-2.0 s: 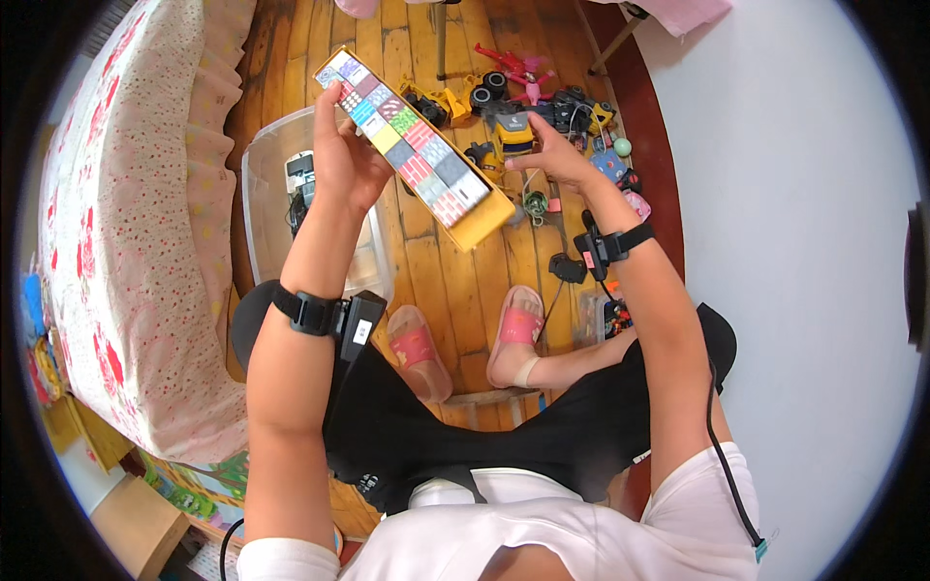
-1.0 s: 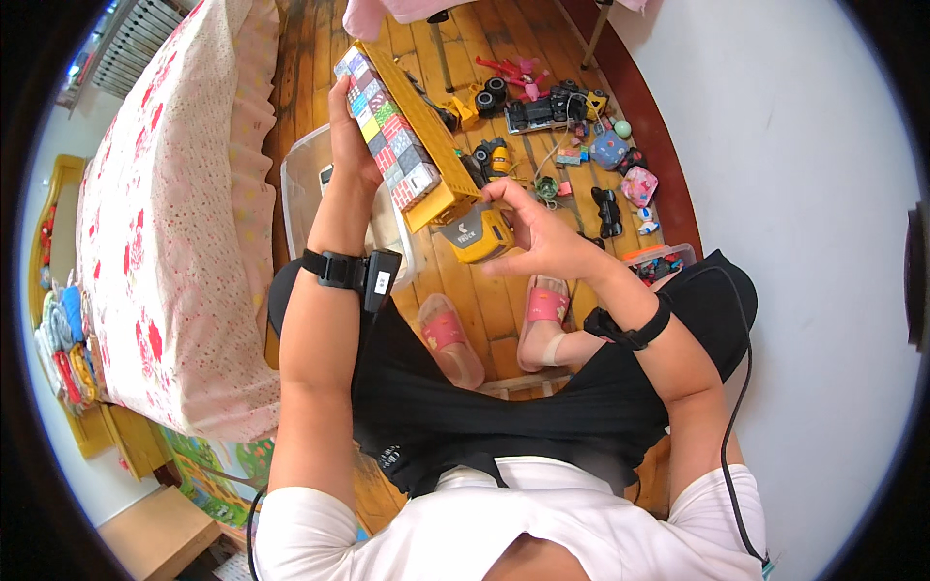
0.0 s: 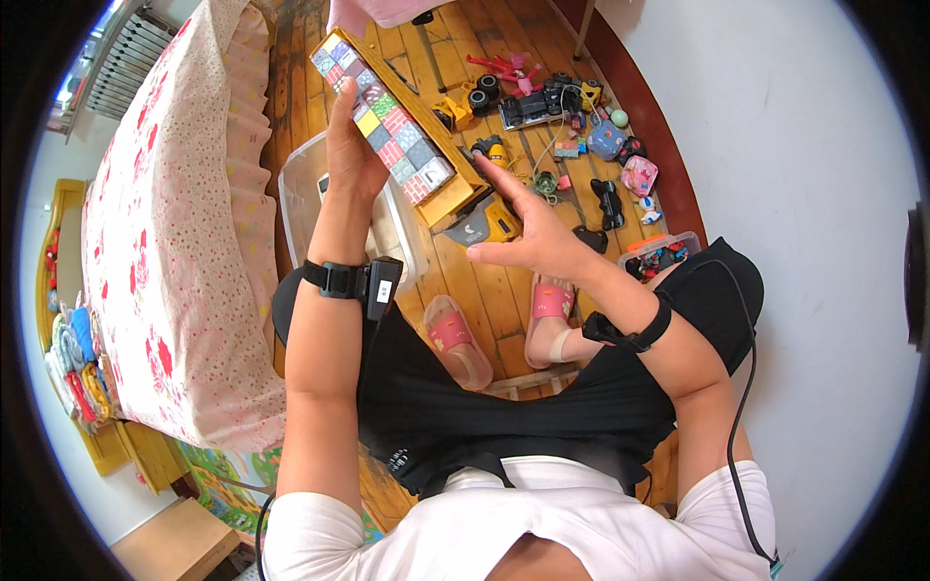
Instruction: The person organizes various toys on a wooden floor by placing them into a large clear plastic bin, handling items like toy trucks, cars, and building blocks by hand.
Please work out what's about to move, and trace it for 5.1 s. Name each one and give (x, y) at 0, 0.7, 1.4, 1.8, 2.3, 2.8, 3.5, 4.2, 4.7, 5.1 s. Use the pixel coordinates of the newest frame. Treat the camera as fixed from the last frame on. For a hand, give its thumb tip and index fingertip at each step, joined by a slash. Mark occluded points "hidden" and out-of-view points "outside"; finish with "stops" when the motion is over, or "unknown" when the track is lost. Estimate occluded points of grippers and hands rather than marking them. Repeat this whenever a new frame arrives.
yellow toy truck with multicolored container: (404, 139) (419, 130) (416, 136) (414, 128) (420, 117) (426, 116) (309, 171) (363, 203) (392, 195) (398, 202)
left hand: (345, 81)/(385, 68) (377, 80)/(399, 71) (371, 88)/(417, 85) (363, 86)/(411, 76) (398, 87)/(420, 69) (432, 104)/(371, 68) (308, 185)/(338, 177) (364, 208)/(380, 216) (392, 200)/(405, 211) (405, 207)/(419, 215)
right hand: (471, 255)/(478, 158) (485, 249)/(485, 151) (483, 247)/(481, 155) (488, 228)/(486, 149) (501, 214)/(495, 141) (483, 168)/(471, 160) (325, 210)/(334, 200) (364, 219)/(365, 227) (388, 214)/(400, 219) (381, 172)/(393, 145)

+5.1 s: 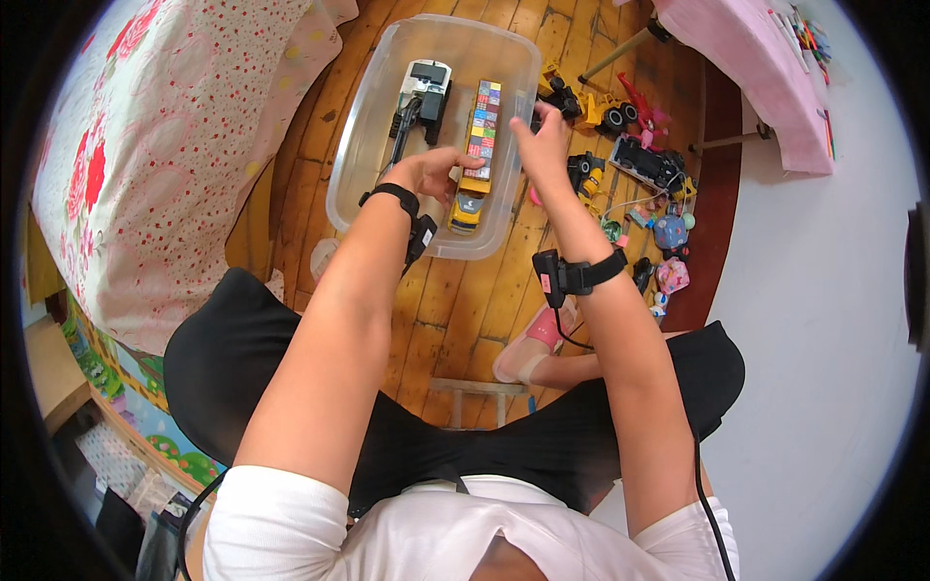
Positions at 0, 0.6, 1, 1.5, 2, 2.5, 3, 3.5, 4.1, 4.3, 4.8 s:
yellow toy truck with multicolored container: (478, 151) (477, 157) (467, 166) (468, 179) stops
large clear plastic bin: (433, 137) (440, 143) (432, 161) stops
yellow toy excavator: (557, 93) (557, 93) (557, 93) (557, 93) (557, 93) (557, 93) (560, 101) (623, 101) (611, 169) stops
yellow toy dump truck: (606, 112) (606, 112) (606, 112) (606, 112) (606, 112) (606, 112) (606, 112) (609, 144) (642, 226) stops
left hand: (486, 163)/(483, 175) (476, 184)/(473, 189) (480, 212)/(450, 198) (531, 144)/(506, 128) (498, 118)/(493, 114) (514, 102)/(517, 95) (447, 78)/(448, 71) (513, 121)/(515, 110) (513, 121)/(516, 111) (496, 115)/(497, 106) (477, 121)/(482, 117)
right hand: (512, 120)/(537, 103) (507, 169)/(529, 145) (499, 161)/(549, 142) (756, 179)/(748, 156) (538, 165)/(549, 137) (560, 125)/(573, 86) (558, 125)/(570, 102) (619, 118)/(637, 107) (590, 199)/(624, 174) (536, 163)/(565, 126) (524, 144)/(555, 124)

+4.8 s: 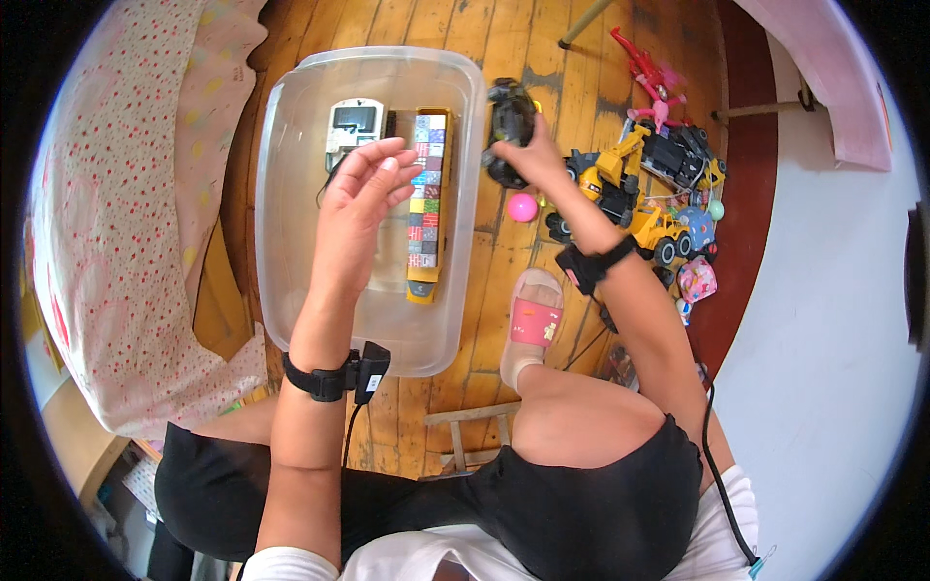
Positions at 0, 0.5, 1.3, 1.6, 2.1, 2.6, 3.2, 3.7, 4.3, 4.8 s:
yellow toy excavator: (622, 167) (622, 167) (622, 167) (622, 167) (622, 167) (622, 167) (622, 167) (603, 164) (607, 196) (354, 245)
black toy sports car: (510, 131) (399, 106) (375, 150) (384, 144) (392, 155) stops
black and silver toy pickup truck: (673, 157) (673, 157) (673, 157) (673, 157) (673, 157) (673, 157) (650, 155) (641, 164) stops
left hand: (390, 160)/(404, 145) (441, 197)/(378, 139) (390, 199)/(352, 193) (399, 194)/(363, 183) (378, 209)/(363, 184) (431, 183)/(413, 185) (559, 225)/(545, 224) (554, 231)/(544, 227) (565, 247)/(513, 175) (357, 260)/(340, 253)
right hand: (494, 146)/(536, 109) (425, 190)/(464, 84) (504, 199)/(498, 168) (511, 203)/(506, 174) (523, 200)/(517, 178) (587, 191)/(590, 180) (661, 174)/(668, 144) (585, 199)/(613, 161) (606, 254)/(612, 168) (553, 198)/(560, 153)

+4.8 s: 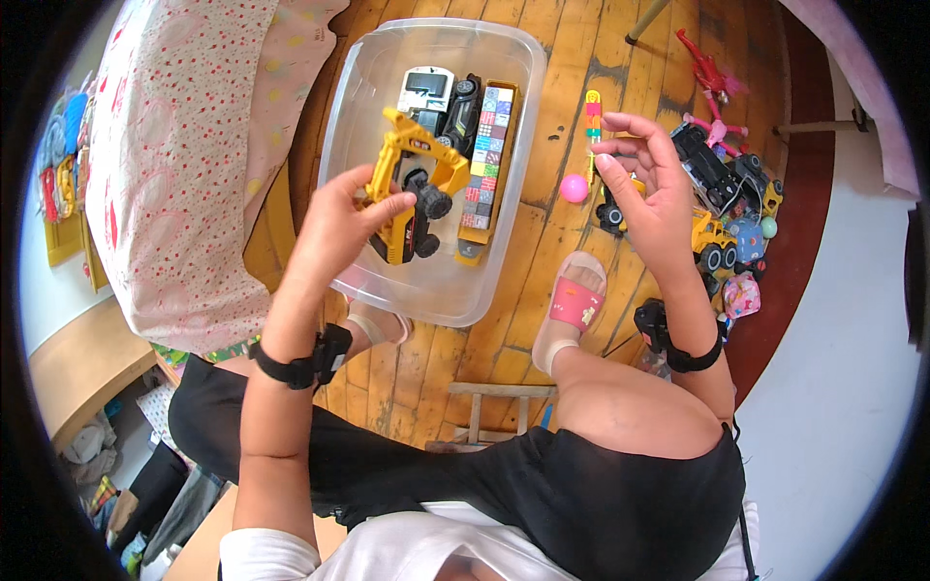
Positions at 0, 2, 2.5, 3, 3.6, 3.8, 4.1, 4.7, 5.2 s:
yellow toy excavator: (410, 186) (423, 207) stops
white and black toy excavator: (424, 102) (415, 124) (409, 120) (409, 116) (392, 115) (382, 118) (381, 114) (383, 115) (383, 126)
yellow toy cement mixer: (613, 211) (613, 211) (563, 172) (583, 143) (337, 253) (324, 256) (333, 240) (376, 211) (366, 224)
left hand: (411, 201)/(396, 195) (385, 238)/(364, 218) (362, 196)/(351, 178) (364, 194)/(360, 161) (380, 195)/(363, 187) (387, 188)/(366, 184) (389, 184)/(372, 180) (393, 188)/(379, 181) (386, 208)/(385, 188)
right hand: (599, 162)/(610, 122) (611, 178)/(651, 158) (600, 186)/(627, 148) (611, 174)/(620, 135) (400, 267)/(392, 251) (369, 291)/(359, 251) (365, 259)/(378, 229) (398, 225)/(405, 200) (400, 211)/(413, 184)

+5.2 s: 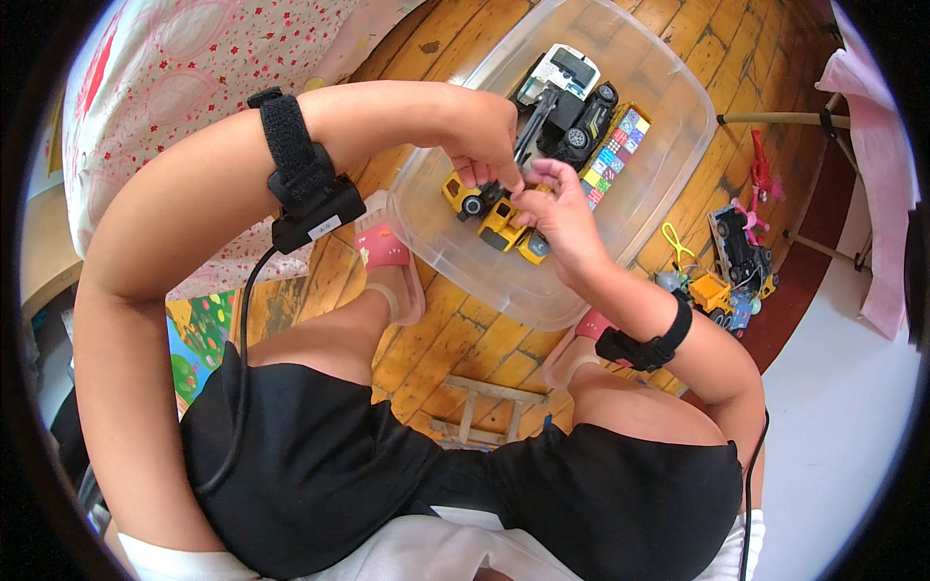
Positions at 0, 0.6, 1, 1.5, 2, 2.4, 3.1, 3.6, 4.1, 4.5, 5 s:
yellow toy cement mixer: (469, 195) (504, 147) (514, 139) (473, 180) (483, 188) stops
pink ball: (590, 250) (590, 250) (590, 250) (590, 250) (590, 250) (590, 250) (590, 250) (689, 193) (615, 164) (563, 148) (563, 148)
small grey and white toy: (667, 280) (667, 280) (667, 280) (667, 280) (667, 280) (667, 280) (667, 280) (667, 280) (667, 280) (683, 270) (706, 254)
left hand: (517, 191)/(499, 162) (472, 197)/(478, 192) (490, 180)/(495, 180) (474, 177)/(493, 160) (508, 133)/(494, 129) (563, 99)/(552, 79) (752, 232)/(749, 226) (596, 73)/(598, 62) (607, 147)/(608, 142) (710, 242)/(712, 241) (725, 256)/(713, 253)
right hand: (512, 195)/(521, 169) (594, 175)/(589, 152) (508, 208)/(497, 168) (552, 175)/(534, 153) (554, 170)/(533, 146) (583, 203)/(565, 182) (605, 284)/(603, 263) (677, 224)/(682, 212) (713, 268)/(718, 254) (658, 283)/(661, 268) (729, 280)/(733, 251)

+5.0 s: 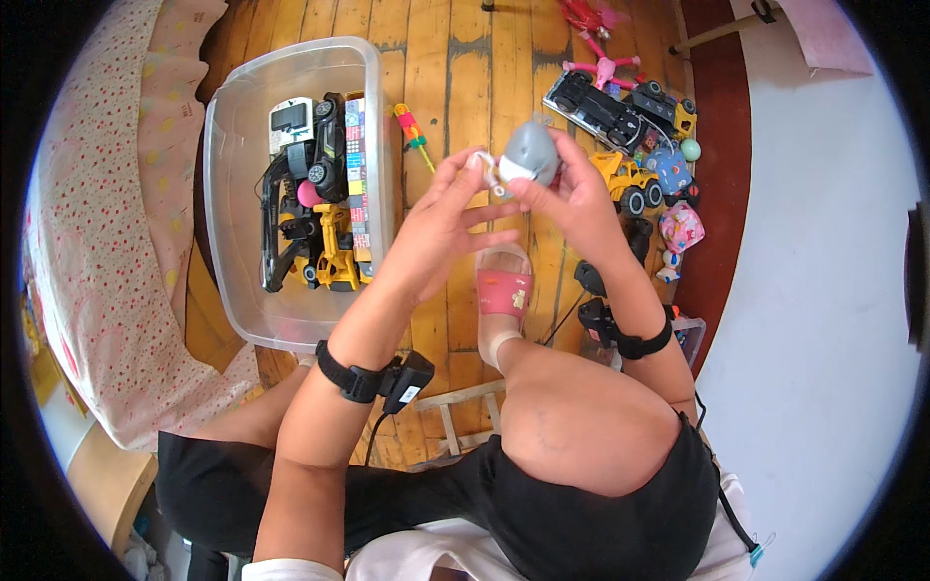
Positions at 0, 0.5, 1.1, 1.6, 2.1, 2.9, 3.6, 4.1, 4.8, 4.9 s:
small grey and white toy: (526, 155) (293, 203) hidden hidden hidden hidden hidden hidden hidden hidden
multicolored toy wand: (414, 137) (414, 137) (414, 137) (414, 137) (408, 138) (203, 123) (364, 83) stops
yellow plastic tongs: (520, 161) (520, 161) (520, 161) (503, 148) (433, 166) (410, 156) (410, 95) (291, 84) hidden hidden
thin white cord: (533, 118) (533, 118) (533, 118) (485, 131) (534, 170) (381, 127) (418, 69) (442, 81) (508, 134) (508, 134)
left hand: (476, 161)/(493, 159) (298, 219)/(277, 178) (288, 211)/(300, 169) (374, 188)/(376, 159) (348, 187)/(350, 171) (250, 112)/(259, 101) (306, 89)/(303, 70) (266, 94)/(269, 84) (389, 209)/(368, 175) (404, 213)/(385, 176)
right hand: (512, 179)/(522, 134) (507, 192)/(504, 161) (519, 190)/(514, 168) (529, 163)/(524, 153) (435, 184)/(448, 168) (388, 142)/(388, 112) (411, 88)/(391, 91) (447, 112)/(440, 93) (530, 206)/(532, 199) (562, 211)/(568, 200)

